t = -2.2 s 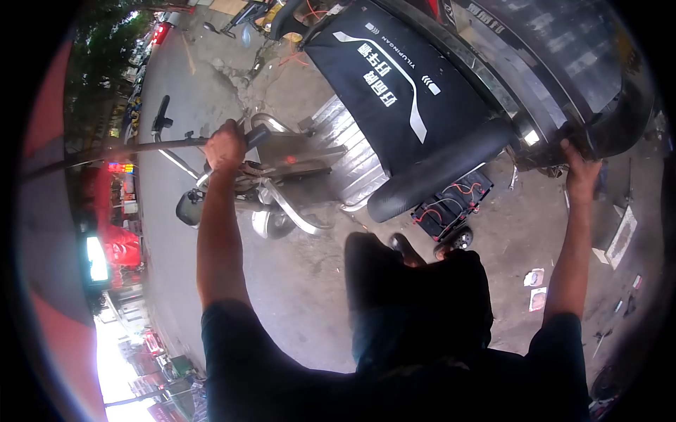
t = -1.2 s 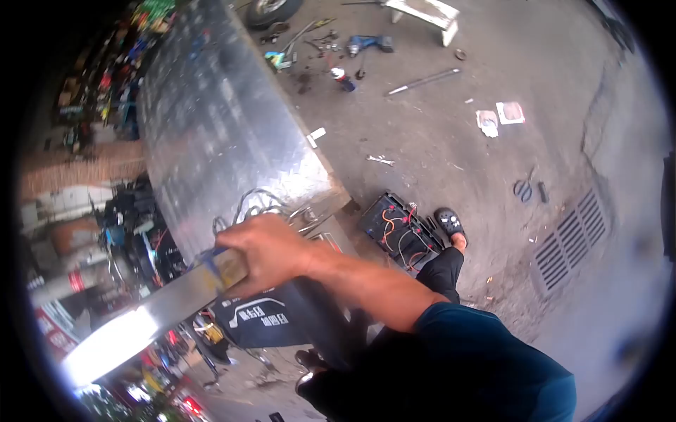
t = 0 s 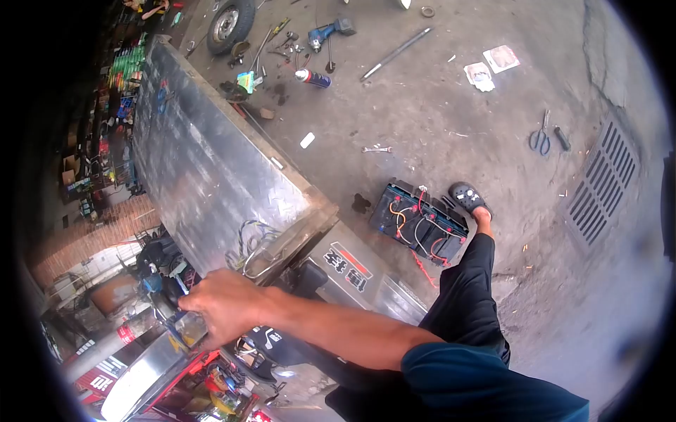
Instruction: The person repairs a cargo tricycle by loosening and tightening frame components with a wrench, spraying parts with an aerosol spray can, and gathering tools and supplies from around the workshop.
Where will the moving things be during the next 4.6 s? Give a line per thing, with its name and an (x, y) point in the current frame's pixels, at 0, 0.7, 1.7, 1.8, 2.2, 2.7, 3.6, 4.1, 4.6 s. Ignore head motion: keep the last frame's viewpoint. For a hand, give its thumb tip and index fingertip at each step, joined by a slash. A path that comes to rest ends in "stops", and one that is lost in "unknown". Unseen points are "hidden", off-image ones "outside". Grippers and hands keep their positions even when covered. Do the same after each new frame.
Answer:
small silver wrench: hidden hidden hidden hidden hidden outside (496, 352) (490, 182) (445, 208)
left hand: (293, 392)/(263, 394) (289, 394)/(268, 399) (287, 411)/(280, 416) (288, 414)/(282, 420) outside outside (503, 348)/(516, 351) (500, 174)/(515, 193) (464, 209)/(474, 216)
right hand: (207, 348)/(199, 312) (209, 344)/(201, 311) (217, 342)/(207, 316) (216, 343)/(207, 317) (209, 348)/(206, 314) (211, 346)/(196, 312) (396, 125)/(382, 100) outside outside

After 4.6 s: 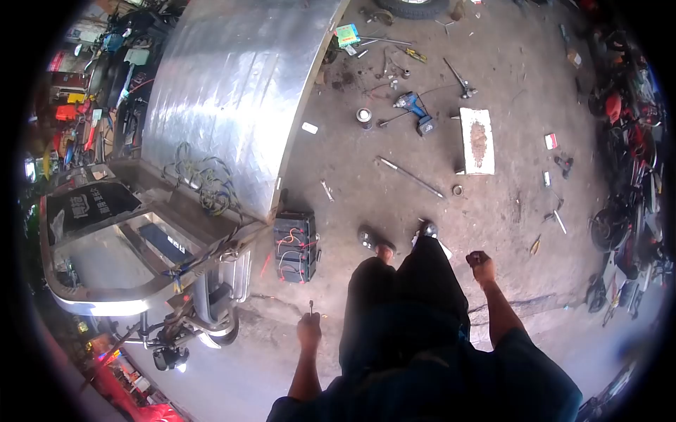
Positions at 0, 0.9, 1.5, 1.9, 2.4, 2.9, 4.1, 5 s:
small silver wrench: (312, 309) (372, 296) (340, 297) (325, 254) (322, 205) (326, 208) (333, 210) (327, 217)
left hand: (316, 318)/(316, 322) (378, 299)/(377, 303) (340, 298)/(344, 304) (322, 254)/(324, 259) (319, 212)/(319, 210) (322, 218)/(322, 215) (327, 218)/(329, 215) (328, 195)/(323, 195)
right hand: (468, 259)/(468, 257) (501, 214)/(502, 215) (383, 188)/(386, 181) (336, 179)/(335, 174) (309, 188)/(304, 186) (320, 167)/(316, 163) (326, 169)/(322, 165) (322, 159)/(319, 156)

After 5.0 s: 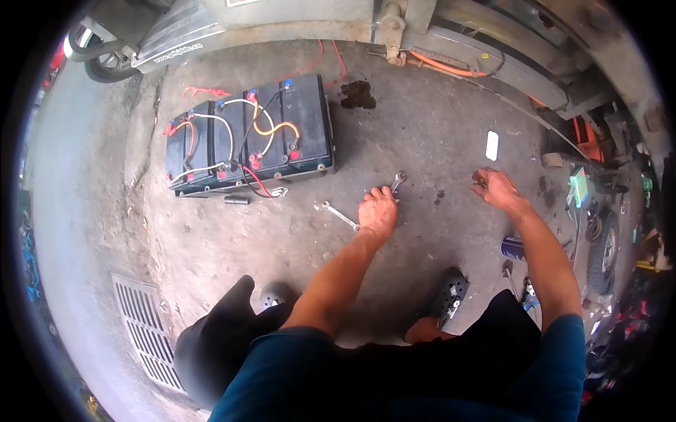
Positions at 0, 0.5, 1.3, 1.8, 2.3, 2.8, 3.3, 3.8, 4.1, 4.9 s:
larger silver open-ended wrench: (393, 188) (374, 93) (379, 72) (375, 90) (380, 107) (345, 90) (392, 79) (361, 96) (387, 143) (399, 76)
left hand: (387, 203)/(382, 192) (378, 115)/(371, 106) (376, 86)/(373, 81) (386, 89)/(388, 93) (388, 103)/(392, 108) (358, 86)/(367, 95) (402, 80)/(403, 86) (377, 98)/(381, 103) (390, 153)/(385, 153) (408, 51)/(409, 56)
right hand: (476, 188)/(479, 179) (492, 207)/(495, 200) (475, 190)/(476, 184) (473, 186)/(475, 178) (476, 194)/(478, 185) (475, 194)/(478, 184) (475, 196)/(477, 187) (490, 118)/(502, 107) (495, 96)/(510, 93) (494, 96)/(504, 98)

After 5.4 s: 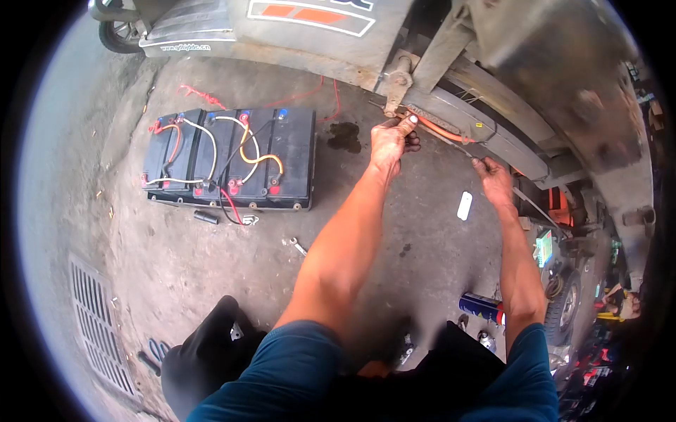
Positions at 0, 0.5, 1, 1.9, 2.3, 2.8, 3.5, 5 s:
larger silver open-ended wrench: (396, 141) (395, 140) (391, 140) (350, 194) (371, 138) (371, 131) (370, 126) (354, 157)
left hand: (416, 116)/(413, 123) (410, 112)/(411, 121) (404, 111)/(407, 120) (351, 207)/(344, 203) (366, 157)/(363, 155) (368, 152)/(364, 149) (368, 144)/(364, 138) (359, 177)/(355, 159)

